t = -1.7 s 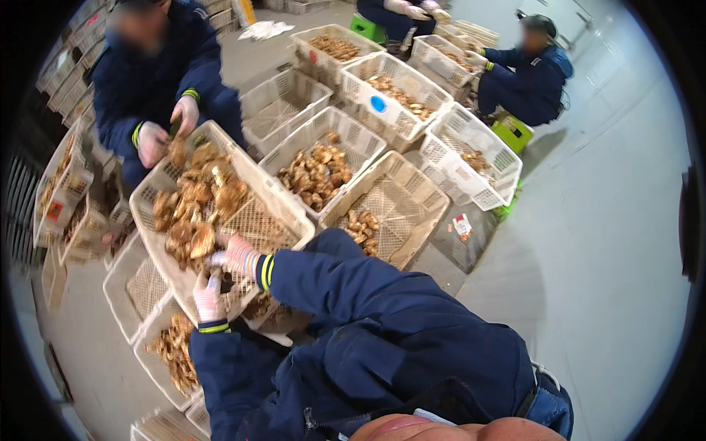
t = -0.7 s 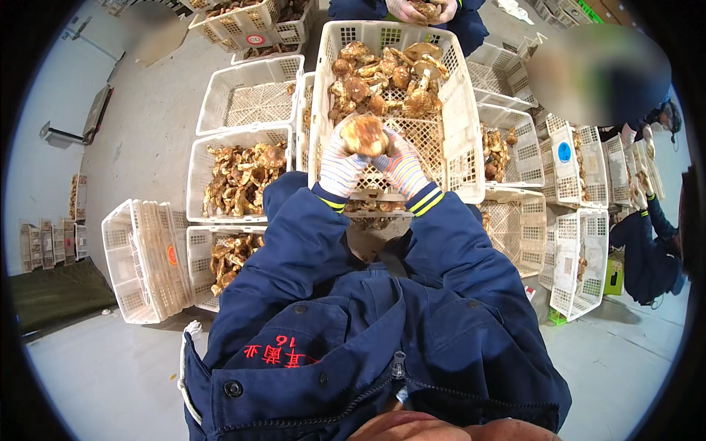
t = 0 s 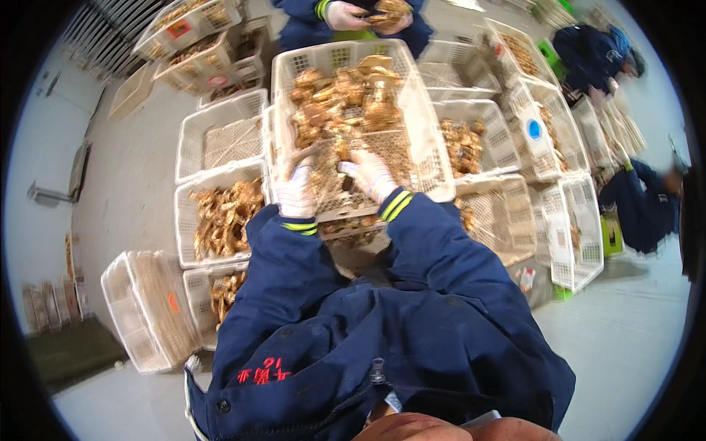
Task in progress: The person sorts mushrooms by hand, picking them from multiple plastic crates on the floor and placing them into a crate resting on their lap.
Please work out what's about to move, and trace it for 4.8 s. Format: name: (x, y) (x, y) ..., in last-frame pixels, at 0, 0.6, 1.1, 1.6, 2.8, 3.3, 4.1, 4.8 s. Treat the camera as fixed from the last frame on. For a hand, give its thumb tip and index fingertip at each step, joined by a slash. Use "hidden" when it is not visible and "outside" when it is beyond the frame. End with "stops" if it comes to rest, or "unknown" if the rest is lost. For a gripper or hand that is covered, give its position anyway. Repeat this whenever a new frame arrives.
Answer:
mushroom with wide flat brown cap: (376, 63) (376, 63) (376, 63) (376, 63) (376, 63) (376, 63) (374, 96) (387, 107)
left hand: (308, 158)/(311, 150) (302, 161)/(314, 167) (317, 171)/(311, 158) (321, 150)/(341, 158) (299, 156)/(295, 147) (330, 144)/(348, 159) (357, 152)/(340, 149) (326, 162)/(311, 144)
right hand: (340, 167)/(348, 164) (464, 179)/(472, 183) (452, 105)/(454, 96) (358, 119)/(376, 95) (316, 154)/(324, 126) (359, 126)/(355, 110) (357, 126)/(356, 121) (365, 126)/(366, 124)

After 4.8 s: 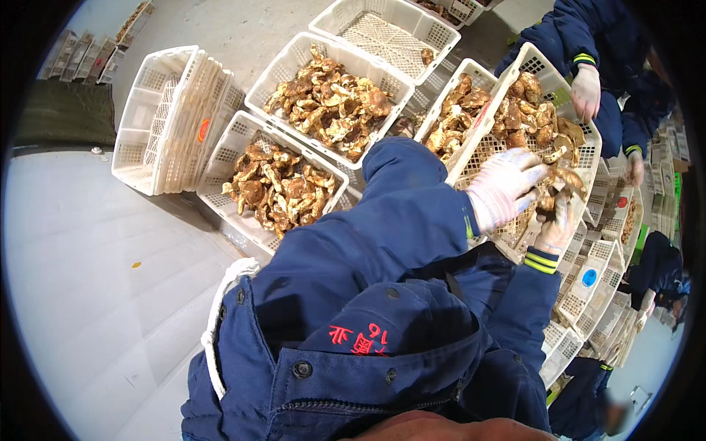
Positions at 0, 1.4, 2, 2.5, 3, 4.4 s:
white plastic crate of mushrooms: (275, 185) (262, 191) (255, 190) (305, 82) (247, 185) (304, 162)
mushroom with wide flat brown cap: (565, 181) (545, 200) (538, 202) (548, 211) (547, 205) (539, 232)
left hand: (538, 194)/(545, 170) (256, 242)/(254, 245) (213, 263)/(215, 259) (232, 127)/(235, 118) (215, 250)/(215, 242) (523, 260)/(521, 254)
right hand: (565, 194)/(559, 185) (546, 217)/(538, 211) (542, 224)/(535, 213) (548, 226)/(540, 220) (545, 224)/(538, 214) (547, 291)/(561, 269)

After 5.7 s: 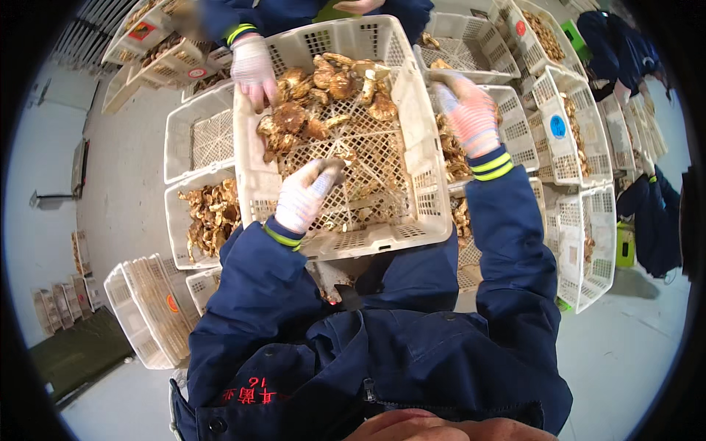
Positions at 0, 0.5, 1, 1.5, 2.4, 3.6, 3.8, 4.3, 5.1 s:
small mushroom with round brown cap: (320, 128) (326, 129) (328, 153) (328, 165) hidden hidden hidden hidden hidden
large brown mushroom with long white stem: (370, 76) (370, 76) (370, 76) (370, 76) (370, 76) (370, 76) (370, 76) (373, 71) (343, 160)
left hand: (330, 179)/(335, 172) (327, 157)/(335, 159) (296, 148)/(311, 138) (328, 177)/(331, 155) (321, 173)/(329, 169) (330, 186)/(337, 182) (332, 181)/(338, 178) (354, 179)/(359, 175) (338, 177)/(340, 162)
right hand: (434, 88)/(430, 79) (345, 127)/(348, 119) (346, 151)/(335, 147) (345, 196)/(351, 185) (468, 158)/(470, 155) (469, 119)/(468, 111) (414, 85)/(410, 69) (369, 80)/(385, 75) (334, 175)/(341, 144)

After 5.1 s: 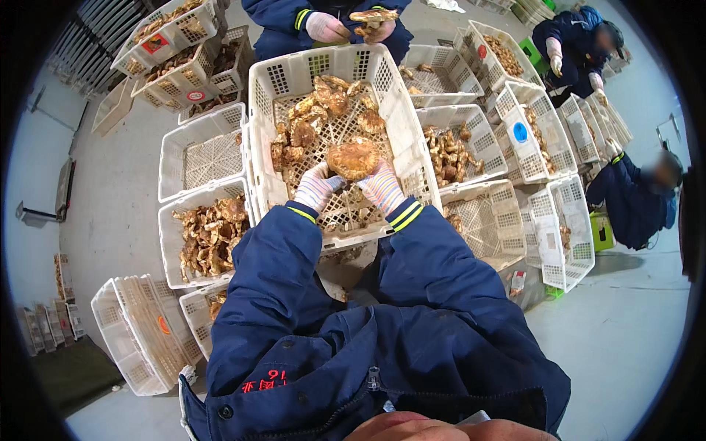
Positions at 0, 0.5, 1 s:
large brown mushroom with long white stem: (353, 160) (335, 138) (160, 291)
left hand: (349, 174)/(349, 164) (331, 160)/(332, 151) (179, 308)/(182, 307)
right hand: (347, 170)/(351, 147) (339, 164)/(341, 150) (387, 204)/(381, 192)

